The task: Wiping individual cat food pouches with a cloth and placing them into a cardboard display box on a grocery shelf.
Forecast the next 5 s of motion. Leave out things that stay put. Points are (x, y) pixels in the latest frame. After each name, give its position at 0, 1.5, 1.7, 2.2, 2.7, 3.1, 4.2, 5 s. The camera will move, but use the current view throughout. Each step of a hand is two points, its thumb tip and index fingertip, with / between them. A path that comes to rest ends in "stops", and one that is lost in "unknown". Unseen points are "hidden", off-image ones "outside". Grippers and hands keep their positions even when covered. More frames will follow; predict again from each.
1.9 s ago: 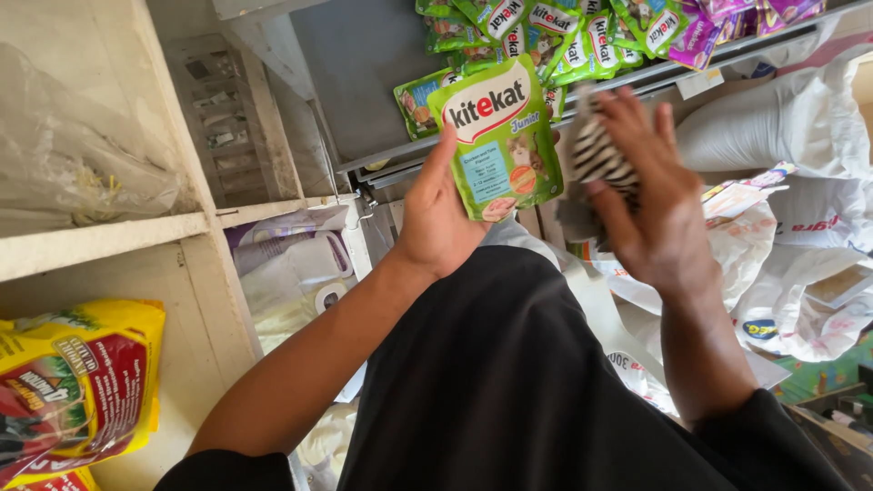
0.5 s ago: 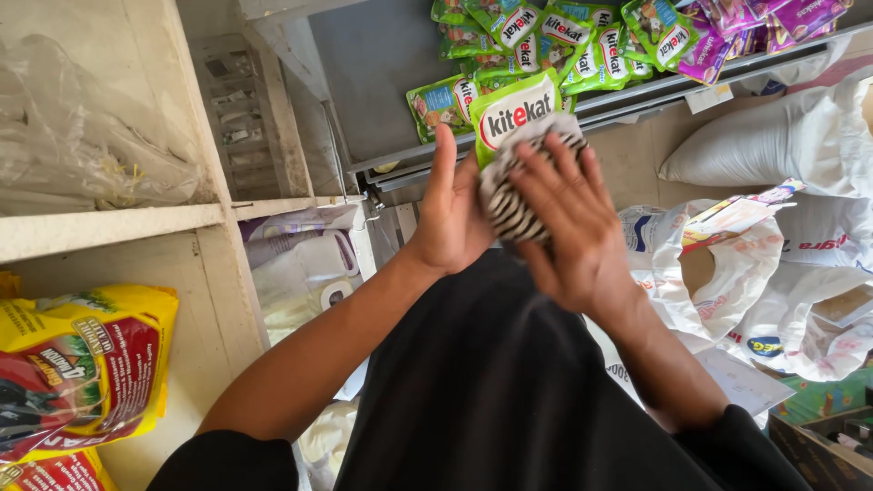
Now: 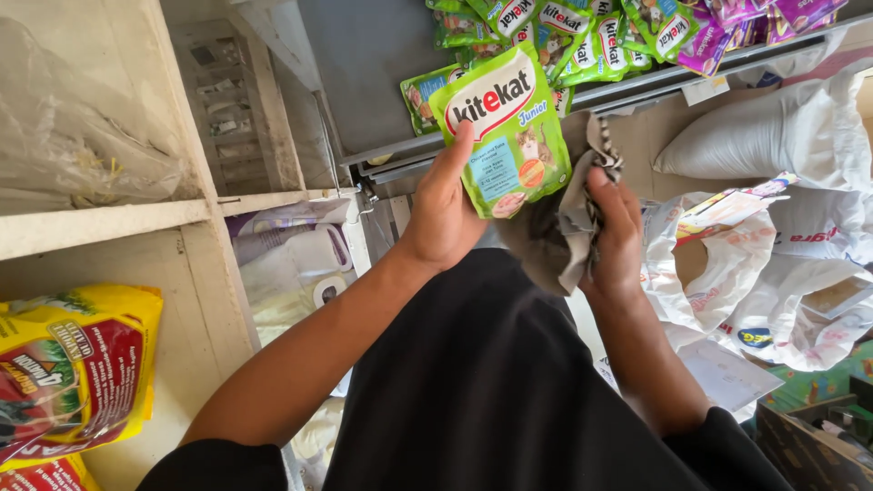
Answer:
green Kitekat Junior pouch: (501, 132) (483, 141) (486, 142) (531, 155) (560, 156) (563, 164) (464, 133) (468, 114)
striped wiping cloth: (570, 215) (563, 199) (569, 182) (605, 146) (632, 147) (630, 151) (566, 135) (487, 90)
left hand: (461, 129)/(511, 107) (437, 148)/(490, 139) (387, 256)/(355, 221) outside outside outside (408, 142)/(391, 77) (391, 64)/(502, 38)
right hand: (600, 174)/(582, 182) (549, 182)/(520, 146) (557, 160)/(519, 131) (598, 133)/(547, 123) (621, 132)/(569, 125) (619, 138)/(569, 135) (578, 101)/(560, 117) (480, 138)/(479, 56)

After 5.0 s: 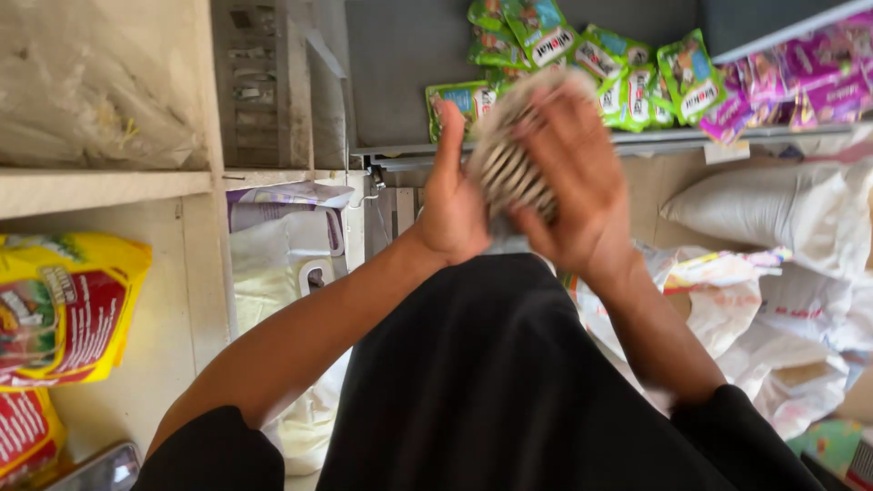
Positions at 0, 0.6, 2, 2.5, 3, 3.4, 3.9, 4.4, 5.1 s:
green Kitekat Junior pouch: (500, 167) (507, 153) (511, 137) (518, 143) (540, 154) (551, 172) (552, 165) (539, 178) (548, 180)
striped wiping cloth: (524, 153) (532, 157) (518, 219) (534, 217) (515, 222) (527, 199) (526, 198) (552, 192) (550, 194)
left hand: (438, 108)/(549, 109) (447, 117)/(549, 127) (471, 111)/(546, 96) (481, 111)/(559, 100) (479, 120)/(564, 126) (471, 131)/(561, 160) (476, 128)/(566, 162) (484, 132)/(583, 148) (483, 135)/(575, 163)
right hand: (507, 194)/(523, 121) (509, 188)/(546, 121) (503, 266)/(514, 203) (516, 260)/(533, 200) (490, 265)/(498, 218) (503, 248)/(522, 182) (493, 248)/(518, 177) (521, 232)/(563, 165) (511, 241)/(545, 172)

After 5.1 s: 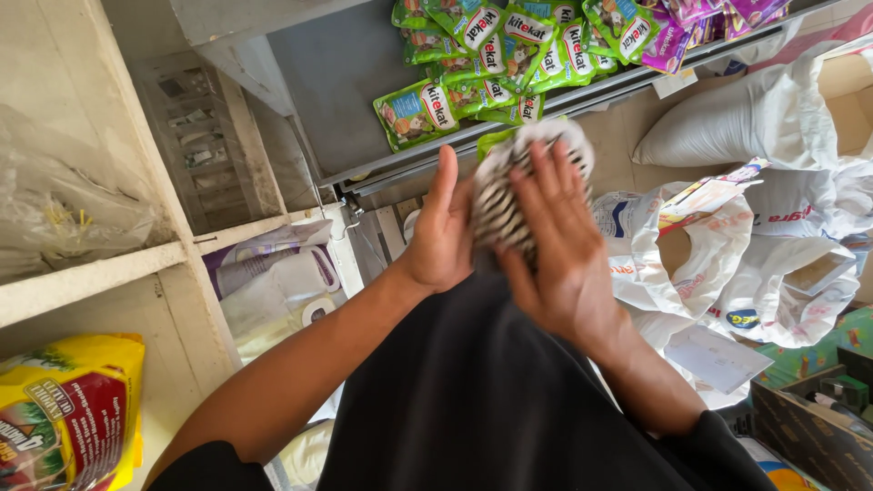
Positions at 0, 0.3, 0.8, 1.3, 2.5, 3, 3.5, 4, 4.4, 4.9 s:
green Kitekat Junior pouch: (518, 177) (516, 179) (517, 170) (506, 159) (495, 150) (488, 158) (513, 186) (519, 190) (512, 186) (524, 179)
striped wiping cloth: (525, 191) (521, 189) (518, 208) (499, 236) (505, 250) (552, 204) (529, 189) (504, 203) (531, 180) (579, 216)
left hand: (443, 154)/(540, 153) (445, 152)/(536, 146) (442, 153)/(534, 149) (439, 149)/(523, 122) (434, 134)/(516, 102) (435, 133)/(514, 101) (439, 155)/(541, 141) (447, 155)/(537, 151) (450, 150)/(549, 136) (489, 165)/(476, 107)
right hand: (502, 246)/(514, 172) (503, 245)/(510, 169) (504, 263)/(512, 192) (484, 295)/(483, 224) (495, 304)/(488, 240) (548, 247)/(550, 184) (508, 234)/(534, 163) (492, 258)/(494, 184) (509, 214)/(537, 140) (560, 222)/(563, 200)

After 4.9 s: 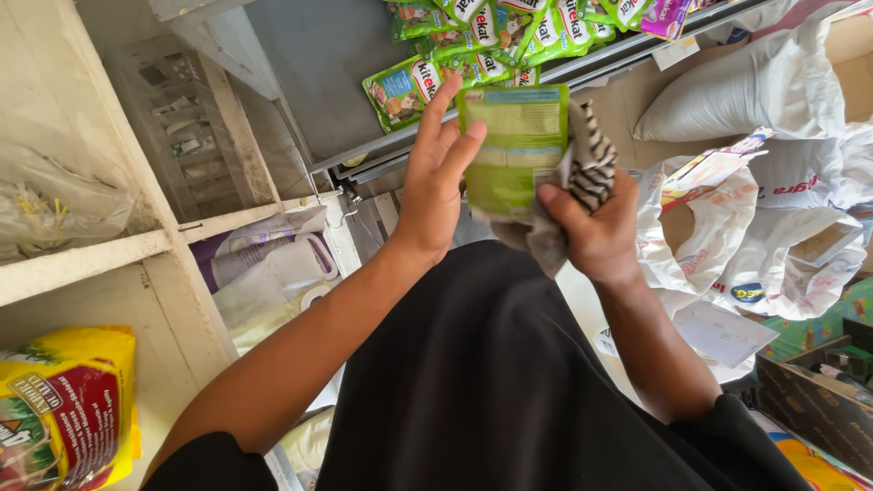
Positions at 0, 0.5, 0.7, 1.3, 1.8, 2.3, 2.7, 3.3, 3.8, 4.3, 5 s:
green Kitekat Junior pouch: (514, 151) (517, 153) (502, 139) (517, 144) (515, 148) (515, 143) (517, 145) (517, 149) (518, 155) (517, 136) (518, 153)
striped wiping cloth: (573, 188) (604, 176) (642, 141) (513, 166) (526, 156) (526, 166) (514, 185) (508, 179) (531, 163) (508, 201) (532, 170)
left hand: (476, 137)/(461, 76) (461, 130)/(523, 120) (447, 126)/(507, 105) (448, 132)/(522, 120) (445, 135)/(544, 132) (426, 143)/(526, 120) (430, 142)/(529, 132) (431, 148)/(520, 134) (419, 134)/(539, 113) (417, 133)/(528, 140) (432, 139)/(540, 122)
right hand: (553, 196)/(556, 173) (577, 184)/(590, 153) (681, 147)/(712, 103) (483, 223)/(500, 142) (502, 198)/(525, 123) (505, 214)/(525, 139) (490, 241)/(503, 164) (478, 239)/(497, 157) (513, 205)/(534, 130) (496, 253)/(493, 176) (520, 205)/(539, 137)

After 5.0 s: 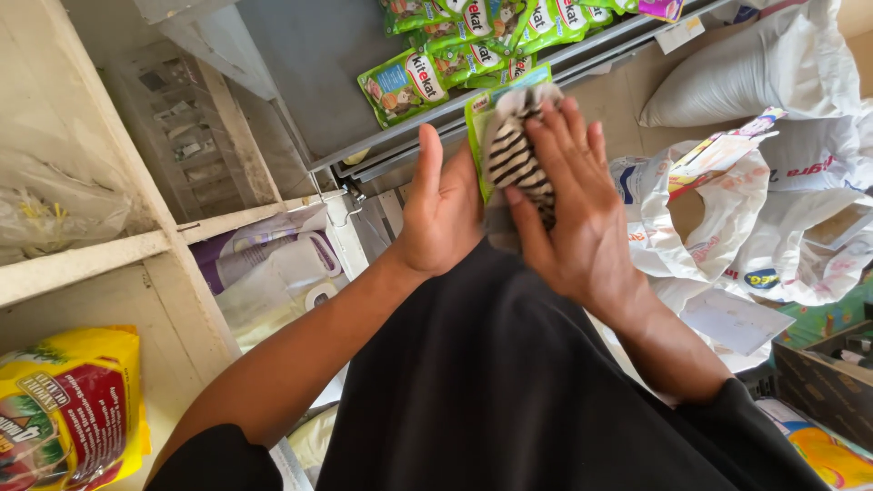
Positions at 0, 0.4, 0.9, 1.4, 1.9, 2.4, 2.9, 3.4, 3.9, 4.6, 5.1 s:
green Kitekat Junior pouch: (510, 142) (512, 157) (515, 128) (494, 116) (494, 115) (484, 125) (485, 111) (476, 99) (491, 112) (472, 102) (467, 98)
striped wiping cloth: (524, 158) (528, 160) (499, 184) (515, 153) (488, 190) (513, 147) (485, 184) (513, 160) (506, 182) (482, 191) (508, 161)
left hand: (423, 131)/(532, 110) (438, 139)/(538, 112) (415, 119)/(524, 118) (394, 103)/(509, 81) (424, 116)/(495, 95) (454, 120)/(512, 90) (420, 106)/(499, 79) (437, 115)/(494, 83) (452, 122)/(524, 103) (414, 106)/(520, 99) (421, 103)/(490, 70)
right hand: (513, 194)/(530, 124) (515, 190)/(534, 121) (478, 247)/(473, 174) (497, 209)/(508, 126) (470, 252)/(460, 179) (499, 192)/(517, 115) (468, 246)/(452, 180) (489, 219)/(495, 142) (477, 239)/(488, 160) (474, 252)/(448, 187) (481, 219)/(483, 145)

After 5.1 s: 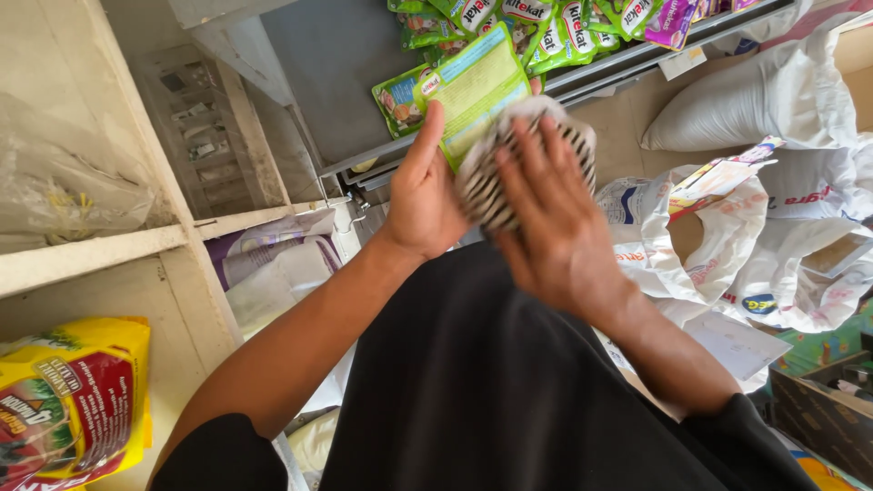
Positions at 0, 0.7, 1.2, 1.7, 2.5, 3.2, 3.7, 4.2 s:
green Kitekat Junior pouch: (484, 106) (475, 109) (472, 113) (506, 130) (495, 133) (491, 131) (553, 90) (601, 30)
striped wiping cloth: (521, 166) (508, 198) (533, 166) (489, 175) (507, 138) (500, 134) (563, 176) (634, 108)
left hand: (441, 109)/(506, 81) (420, 103)/(493, 72) (416, 99)/(498, 72) (418, 115)/(520, 109) (390, 103)/(514, 89) (403, 107)/(509, 84) (491, 107)/(498, 37) outside
right hand: (492, 221)/(498, 150) (493, 261)/(482, 195) (540, 221)/(518, 157) (480, 235)/(464, 170) (495, 195)/(499, 109) (478, 182)/(502, 91) (565, 175)/(565, 152) (639, 95)/(654, 18)

